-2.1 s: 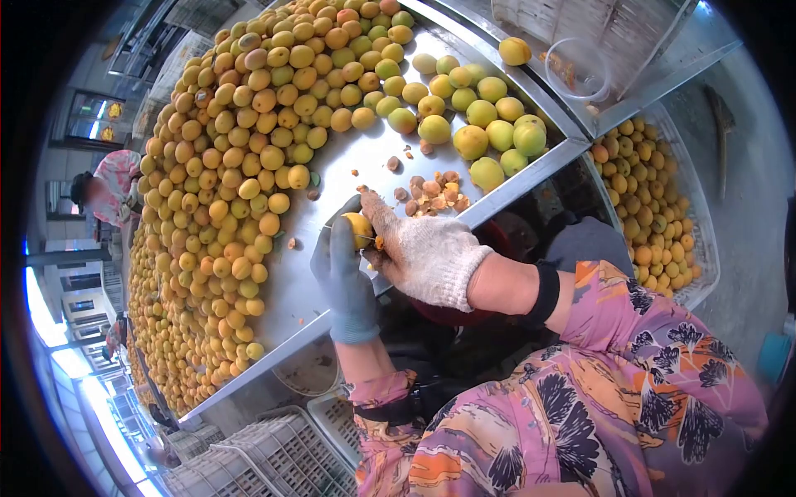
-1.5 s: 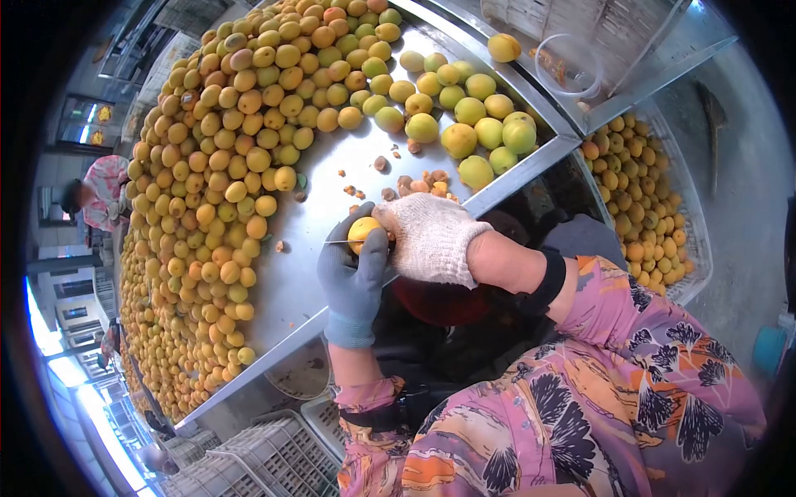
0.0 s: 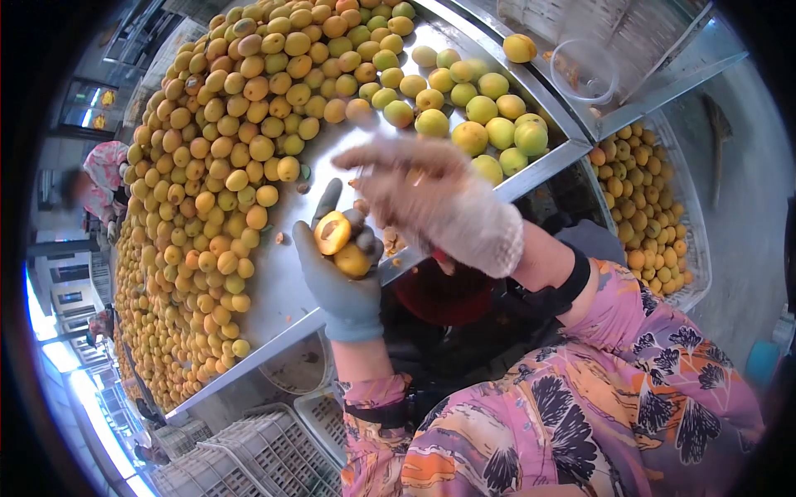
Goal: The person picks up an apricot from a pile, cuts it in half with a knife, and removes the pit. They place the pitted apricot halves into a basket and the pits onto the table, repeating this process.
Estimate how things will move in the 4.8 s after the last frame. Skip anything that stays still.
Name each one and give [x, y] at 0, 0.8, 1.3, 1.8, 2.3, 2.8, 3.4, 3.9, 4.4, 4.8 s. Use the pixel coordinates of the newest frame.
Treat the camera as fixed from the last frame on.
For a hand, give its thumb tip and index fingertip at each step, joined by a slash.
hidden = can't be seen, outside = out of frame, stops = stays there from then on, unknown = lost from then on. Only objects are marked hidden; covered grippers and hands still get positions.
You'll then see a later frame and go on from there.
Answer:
curved knife with red handle: [417, 224] [506, 111] [491, 104] [454, 140] [442, 167] [382, 240] [390, 179] [396, 144] [388, 127] [369, 159]
yellow apricot: [341, 245] [425, 243] [430, 258] [427, 267] [380, 247] [352, 241] [275, 344] hidden hidden hidden
yellow apricot: [289, 169] [289, 169] [289, 169] [289, 169] [289, 169] [289, 169] [289, 169] [289, 169] [288, 179] [300, 205]
brown apricot pit: [328, 231] [422, 236] [427, 252] [424, 262] [376, 238] hidden hidden hidden hidden hidden
left hand: [293, 227]/[343, 192] [382, 207]/[422, 211] [432, 246]/[408, 203] [430, 240]/[426, 220] [336, 215]/[390, 220] [308, 217]/[374, 194] [266, 327]/[273, 333] [244, 234]/[237, 221] [292, 179]/[278, 159] [311, 205]/[298, 196]
right hand: [368, 190]/[344, 173] [492, 91]/[450, 74] [485, 71]/[444, 97] [463, 73]/[449, 101] [403, 132]/[389, 145] [371, 249]/[366, 228] [399, 207]/[393, 176] [405, 167]/[396, 126] [407, 150]/[394, 123] [380, 185]/[361, 162]

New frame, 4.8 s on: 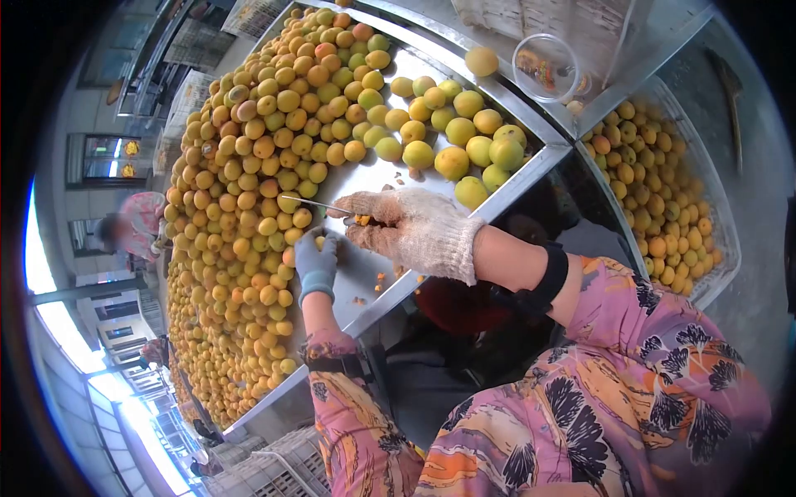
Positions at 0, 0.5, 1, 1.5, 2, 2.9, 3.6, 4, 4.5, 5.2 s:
curved knife with red handle: [346, 214] [349, 219] [349, 246] [352, 252] [358, 253] [356, 273] [346, 249] [354, 272] [355, 268] [352, 266]
yellow apricot: [320, 242] [328, 257] [341, 253] [343, 265] [348, 272] [331, 271] [324, 255] [320, 267] [330, 262] [326, 259]
left hand: [331, 240]/[319, 232] [311, 249]/[327, 241] [310, 241]/[346, 223] [312, 251]/[343, 236] [318, 257]/[349, 254] [294, 267]/[337, 244] [311, 254]/[320, 231] [293, 270]/[330, 238] [303, 261]/[337, 233] [310, 257]/[337, 235]
right hand: [354, 236]/[343, 215] [360, 252]/[352, 230] [370, 264]/[344, 214] [365, 269]/[347, 219] [370, 279]/[356, 251] [356, 288]/[357, 239] [347, 272]/[343, 235] [351, 289]/[349, 235] [350, 282]/[350, 238] [358, 280]/[348, 231]

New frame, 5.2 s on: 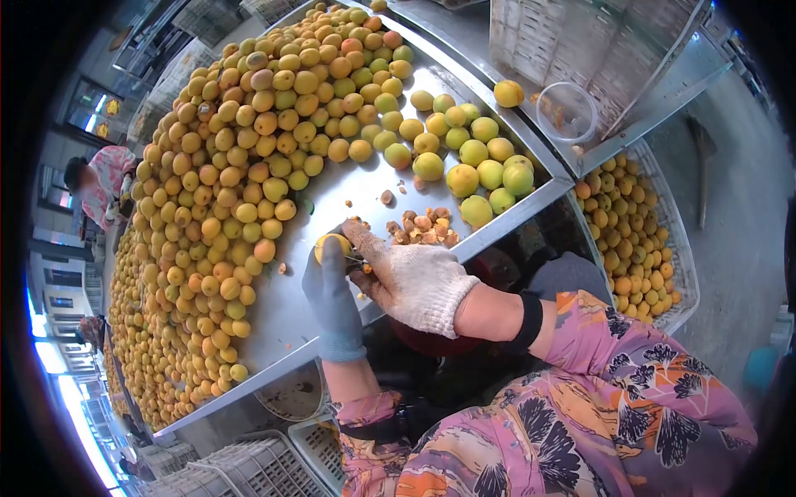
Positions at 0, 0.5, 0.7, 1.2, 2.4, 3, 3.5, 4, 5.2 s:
curved knife with red handle: [358, 261] [365, 268] [382, 266] [395, 264] [393, 264] [496, 156] [470, 154] [468, 173] [406, 214]
yellow apricot: [331, 248] [340, 254] [365, 253] [378, 258] [350, 263] [416, 272] [429, 290] [422, 292] [359, 276]
brown apricot pit: hidden hidden hidden hidden [343, 248] [413, 268] [415, 278] [417, 287] hidden
left hand: [313, 243]/[341, 228] [332, 251]/[337, 236] [369, 251]/[368, 242] [386, 262]/[373, 227] [325, 243]/[348, 216] [405, 245]/[413, 241] [435, 286]/[414, 246] [411, 266]/[411, 256] [320, 245]/[362, 239]
right hand: [365, 276]/[359, 224] [377, 281]/[364, 233] [391, 268]/[388, 241] [394, 274]/[392, 261] [377, 273]/[349, 214] [471, 139]/[449, 140] [442, 182]/[420, 169] [463, 135]/[442, 159] [369, 238]/[368, 241]

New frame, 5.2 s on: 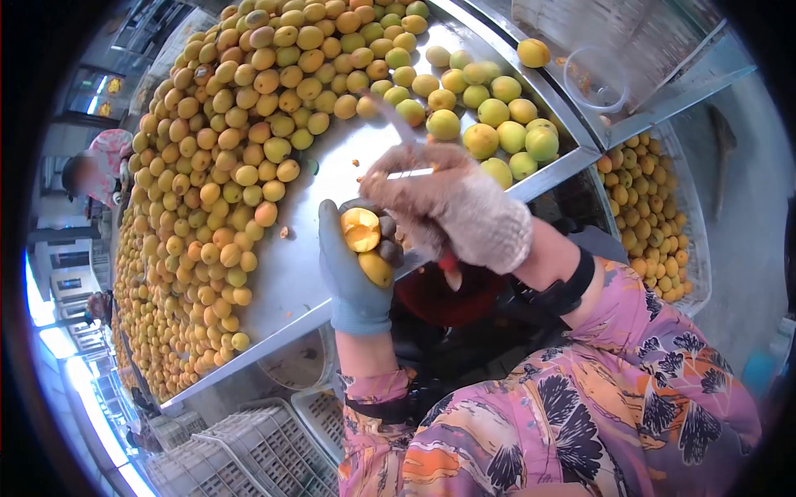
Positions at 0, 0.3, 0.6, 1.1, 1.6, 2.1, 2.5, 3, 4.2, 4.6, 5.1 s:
curved knife with red handle: [419, 174] [399, 179] [416, 156] [491, 73] [464, 85] [388, 191] [364, 225] [366, 227] [364, 226] [370, 230] [369, 234]
yellow apricot: [364, 242] [300, 263] hidden hidden hidden hidden hidden hidden hidden hidden hidden
yellow-orange apricot: [368, 108] [368, 108] [368, 108] [368, 108] [360, 107] [354, 217] [321, 220] [324, 218] [346, 222] [348, 225] [345, 228]
left hand: [321, 208]/[369, 201] [257, 234]/[303, 229] [294, 381]/[283, 390] [320, 157]/[303, 133] [364, 119]/[348, 101] [343, 224]/[342, 180] [302, 231]/[312, 197] [307, 228]/[318, 193] [321, 219]/[352, 194] [309, 220]/[352, 194] [311, 224]/[356, 193]
right hand: [376, 201]/[375, 204] [400, 202]/[391, 175] [413, 169]/[402, 140] [470, 78]/[454, 66] [450, 107]/[450, 92] [390, 215]/[376, 171] [376, 247]/[370, 192] [375, 248]/[365, 188] [372, 242]/[374, 183] [375, 246]/[374, 195] [373, 250]/[371, 201]

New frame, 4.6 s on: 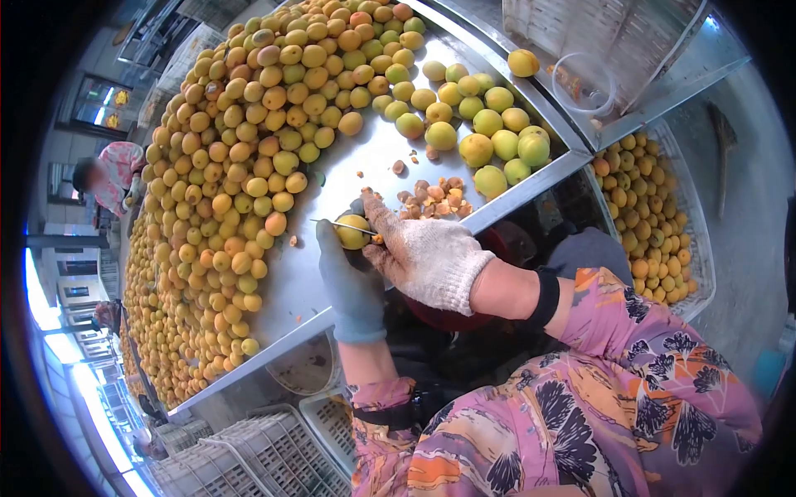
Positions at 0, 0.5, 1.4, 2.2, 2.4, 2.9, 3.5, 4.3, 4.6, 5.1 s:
curved knife with red handle: [372, 235] [371, 239] [373, 245] [382, 246] [392, 244] [414, 240] [391, 242] [397, 241] [427, 213] [490, 131]
yellow-orange apricot: [352, 231] [349, 234] [341, 233] [347, 237] [386, 237] [394, 235] [368, 244] [377, 244] [364, 241] [405, 239]
left hand: [315, 226]/[356, 202] [317, 230]/[359, 201] [327, 235]/[339, 206] [344, 231]/[356, 211] [390, 235]/[384, 212] [404, 243]/[393, 206] [332, 228]/[361, 199] [355, 230]/[383, 208] [353, 229]/[370, 215] [374, 223]/[405, 218]
right hand: [376, 249]/[376, 203] [374, 253]/[372, 208] [381, 258]/[378, 210] [396, 260]/[377, 214] [400, 257]/[398, 228] [407, 254]/[413, 235] [395, 286]/[402, 281] [384, 280]/[400, 279] [379, 215]/[389, 224] [475, 89]/[445, 102]

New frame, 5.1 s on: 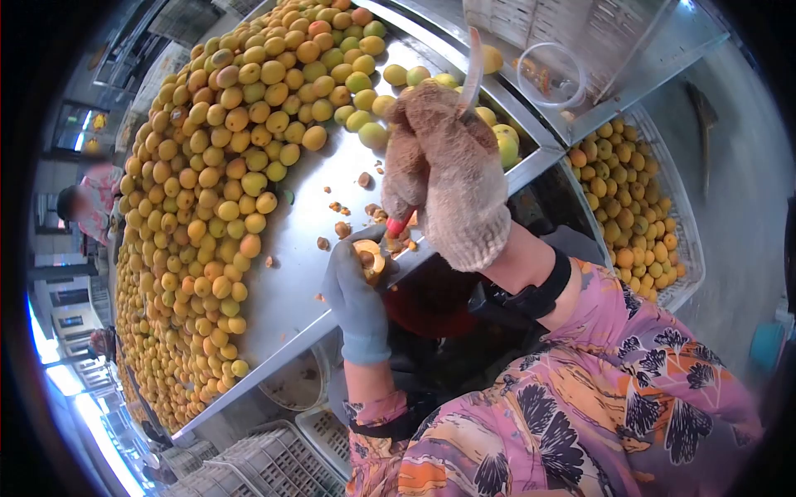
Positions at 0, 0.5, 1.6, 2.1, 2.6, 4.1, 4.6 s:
curved knife with red handle: [442, 143] [441, 133] [403, 178] [373, 232] [374, 201] [388, 213] [422, 174]
yellow-orange apricot: [368, 260] [393, 253] [343, 268] [358, 271] [324, 265] [304, 276] hidden
brown apricot pit: [366, 258] hidden [338, 264] hidden hidden hidden hidden
left hand: [338, 244]/[370, 235] [368, 245]/[383, 237] [295, 250]/[354, 245] [296, 248]/[362, 230] [272, 261]/[324, 242] [265, 274]/[288, 252] [304, 423]/[294, 426]
right hand: [420, 99]/[391, 115] [398, 132]/[383, 137] [364, 133]/[370, 152] [341, 243]/[344, 240] [351, 229]/[350, 204] [338, 203]/[345, 203] [384, 134]/[380, 133]

